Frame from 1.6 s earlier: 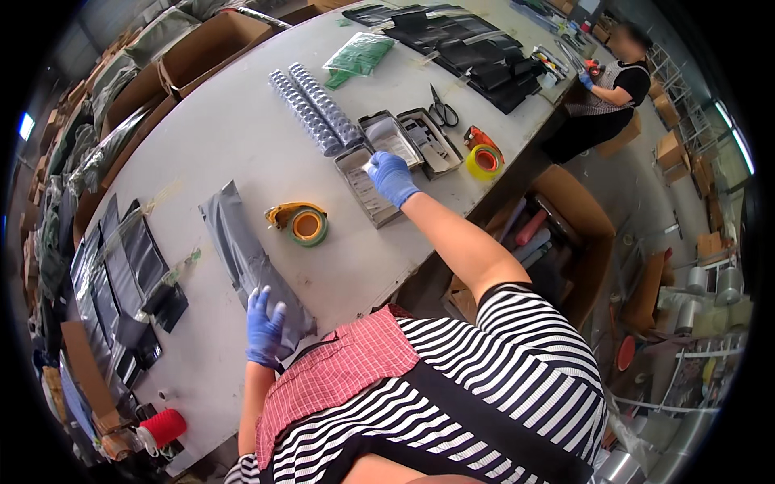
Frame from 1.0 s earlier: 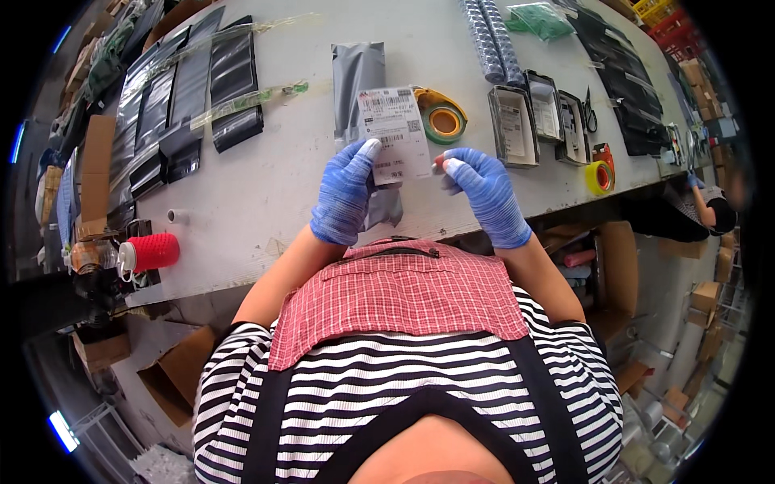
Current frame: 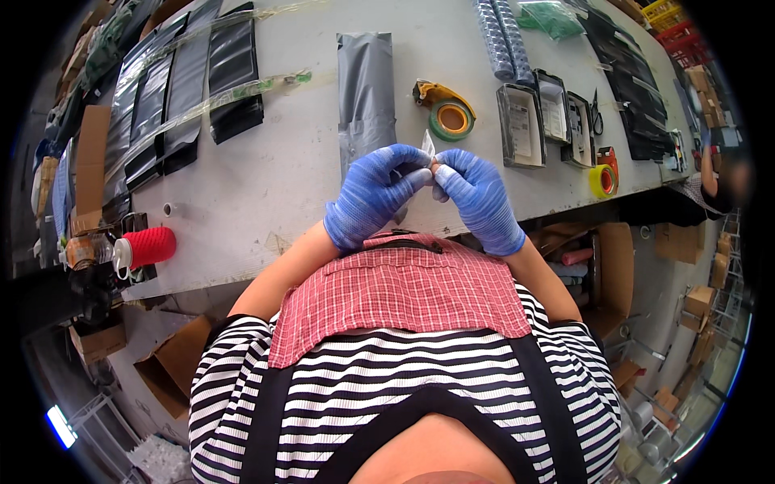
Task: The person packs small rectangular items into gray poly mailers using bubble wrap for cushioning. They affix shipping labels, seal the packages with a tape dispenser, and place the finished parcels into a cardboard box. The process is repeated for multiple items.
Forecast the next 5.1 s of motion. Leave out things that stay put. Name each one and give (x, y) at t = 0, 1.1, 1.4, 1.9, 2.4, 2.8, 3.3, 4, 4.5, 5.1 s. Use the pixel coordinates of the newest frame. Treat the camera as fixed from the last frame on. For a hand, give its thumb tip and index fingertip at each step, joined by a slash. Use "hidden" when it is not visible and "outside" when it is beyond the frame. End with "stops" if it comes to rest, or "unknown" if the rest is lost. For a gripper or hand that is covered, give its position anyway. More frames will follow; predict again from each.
gray poly mailer parcel: (367, 121) (367, 121) (367, 121) (367, 121) (367, 121) (367, 121) (367, 121) (369, 108) (365, 90) (319, 114)
white shipping label: (427, 146) (438, 132) (436, 130) (371, 83) (360, 85) (358, 84) (361, 84) (370, 85) (369, 71) (338, 93)
white label backing paper: hidden hidden hidden (501, 186) (497, 263) hidden hidden hidden hidden hidden
left hand: (427, 179)/(428, 163) (418, 170)/(422, 158) (416, 164)/(422, 160) (358, 96)/(358, 91) (341, 108)/(359, 100) (337, 109)/(351, 98) (339, 113)/(352, 98) (388, 105)/(364, 89) (379, 61)/(384, 67) (319, 138)/(292, 108)
right hand: (439, 167)/(430, 172) (431, 164)/(428, 166) (430, 167)/(429, 165) (525, 199)/(532, 205) (500, 274)/(502, 277) (483, 232)/(486, 236) (355, 105)/(368, 74) (374, 109)/(390, 98) (368, 112)/(372, 90) (462, 120)/(465, 106)

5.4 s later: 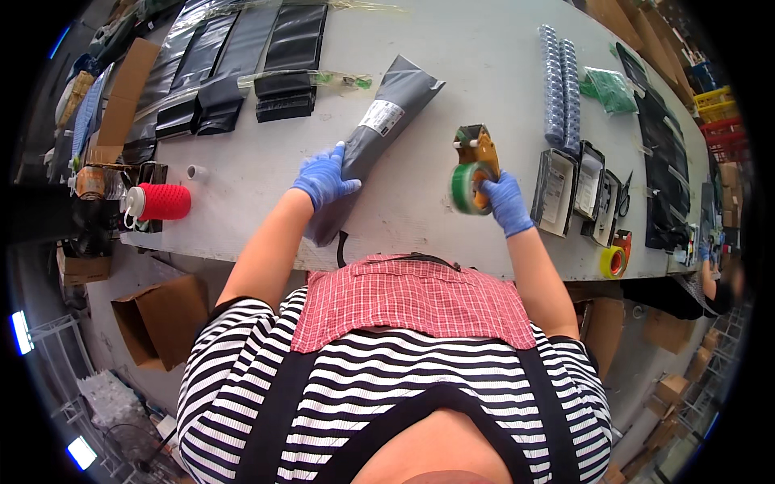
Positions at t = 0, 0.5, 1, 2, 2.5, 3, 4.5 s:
gray poly mailer parcel: (369, 143) (349, 155) (362, 153) (353, 132) (358, 133) (370, 123) hidden
white shipping label: (381, 116) (372, 121) (381, 117) (378, 96) (373, 91) (356, 87) hidden
yellow tape dispenser with green tape: (475, 172) (422, 225) (425, 215) (401, 184) (474, 165) stops
left hand: (356, 171)/(342, 133) (381, 191)/(392, 205) (341, 185)/(332, 146) (338, 166)/(334, 148) (320, 148)/(311, 140) (383, 144)/(378, 137) (284, 96)/(283, 94)
right hand: (477, 182)/(479, 172) (432, 245)/(449, 209) (432, 234)/(448, 206) (411, 200)/(404, 169) (482, 158)/(478, 155) (375, 220)/(379, 202) (548, 118)/(569, 113)

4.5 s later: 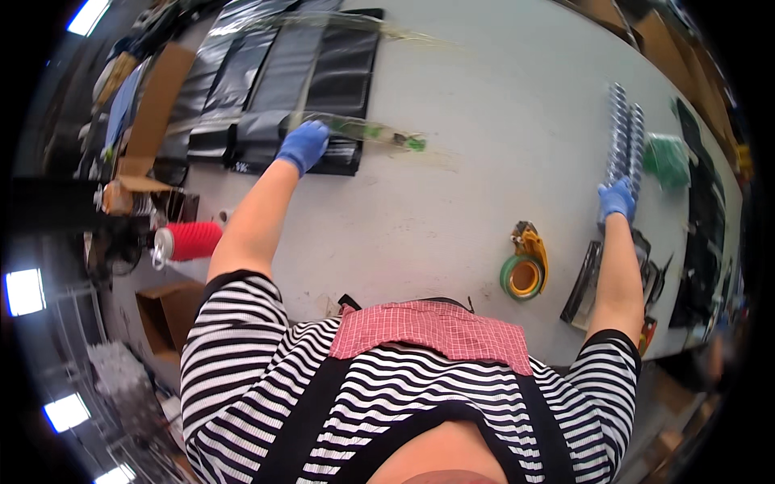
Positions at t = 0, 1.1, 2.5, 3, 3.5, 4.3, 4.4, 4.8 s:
long bubble-wrapped item: (618, 145) (499, 270) (355, 229) (461, 261) (503, 322) (466, 304) (465, 311) (458, 315)
long gray poly mailer: (288, 79) (273, 88) hidden (456, 159) (492, 200) (505, 194) stops
left hand: (325, 138)/(325, 136) (301, 133)/(304, 131) unknown
right hand: (604, 186)/(626, 181) (487, 348)/(502, 312) (386, 309)/(388, 253) (472, 321)/(473, 285) (483, 402)/(507, 368) (476, 368)/(475, 352) (469, 374)/(469, 360) (449, 387)/(468, 367)

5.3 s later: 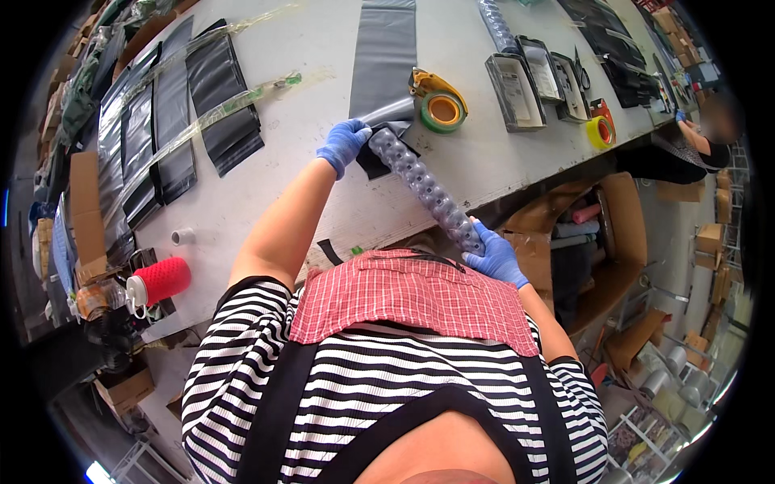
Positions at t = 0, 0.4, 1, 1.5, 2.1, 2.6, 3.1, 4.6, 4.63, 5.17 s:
long bubble-wrapped item: (426, 190) (430, 192) (355, 181) hidden hidden hidden hidden hidden hidden hidden
long gray poly mailer: (384, 63) (383, 63) (336, 33) (361, 126) (375, 90) (337, 97) (336, 96) (373, 103) (373, 104) (377, 113)
small flat rectangular packet: hidden hidden hidden hidden hidden (534, 80) (528, 81) (391, 191) (391, 191) hidden
left hand: (369, 131)/(368, 131) (363, 146)/(355, 137) (325, 113)/(321, 114) (365, 247)/(366, 242) (381, 198)/(381, 195) (341, 214)/(343, 215) (336, 215)/(340, 214) (388, 207)/(386, 205) (387, 203)/(385, 205) (378, 186)/(381, 194)
right hand: (465, 257)/(471, 219) (469, 252)/(455, 228) (353, 97)/(365, 88) (401, 234)/(392, 231) (428, 194)/(420, 192) (558, 92)/(555, 86) (531, 95)/(530, 84) (399, 178)/(393, 176) (402, 183)/(396, 181) (385, 216)/(383, 207)

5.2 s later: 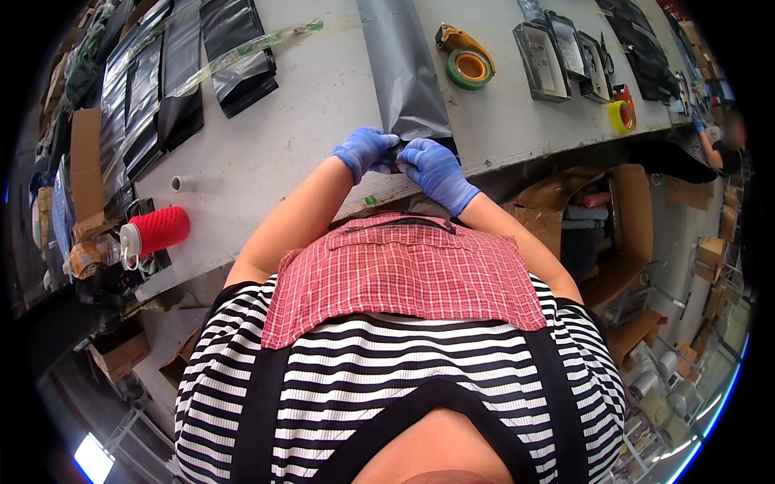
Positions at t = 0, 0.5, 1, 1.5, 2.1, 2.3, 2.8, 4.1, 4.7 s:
long gray poly mailer: (402, 63) (398, 68) (397, 58) (389, 58) (398, 47) (388, 44) stops
white shipping label: (541, 63) (541, 63) (541, 63) (541, 63) (541, 63) (541, 63) (533, 61) (444, 63) (447, 74)
left hand: (397, 136)/(400, 146) (361, 111)/(366, 97) (379, 81)/(405, 65) (364, 118)/(363, 125) (409, 80)/(387, 50) (398, 82)/(364, 59) (414, 136)/(381, 97) (435, 73)/(446, 81) (429, 74)/(428, 75)
right hand: (404, 166)/(402, 157) (508, 232)/(511, 228) (447, 116)/(440, 110) (419, 88)/(421, 96) (389, 73)/(408, 51) (386, 85)/(403, 68) (533, 75)/(531, 65) (503, 99)/(491, 103) (496, 98)/(486, 106)

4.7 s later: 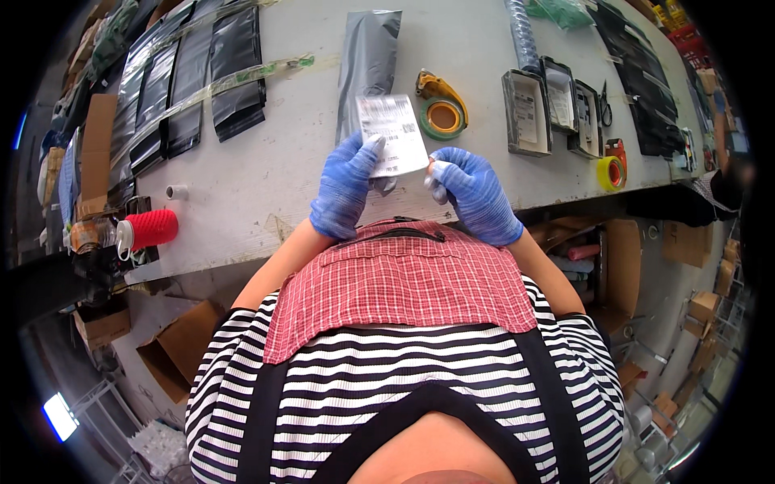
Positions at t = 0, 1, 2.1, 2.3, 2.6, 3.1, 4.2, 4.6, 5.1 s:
yellow tape dispenser with green tape: (442, 106) (442, 106) (442, 106) (442, 106) (442, 106) (442, 106) (417, 175) (412, 174) (347, 135)
long gray poly mailer: (367, 87) (367, 87) (367, 87) (367, 87) (367, 87) (371, 101) (345, 121) (345, 121) (330, 103)
white shipping label: (392, 136) (445, 135) (372, 66) (368, 64) (366, 66) (375, 67) (361, 86) (361, 86) hidden
left hand: (375, 135)/(381, 133) (399, 155)/(404, 161) (345, 101)/(357, 82) (350, 93)/(358, 74) (399, 85)/(400, 69) (397, 91)/(369, 56) (377, 151)/(385, 164) (307, 136)/(285, 131) (326, 148)/(300, 122)
right hand: (438, 163)/(429, 169) (420, 165)/(418, 160) (503, 287)/(506, 288) (491, 275)/(496, 278) (490, 234)/(493, 243) (479, 140)/(484, 126) (429, 198)/(442, 160) (426, 194)/(436, 161) (367, 154)/(377, 122)

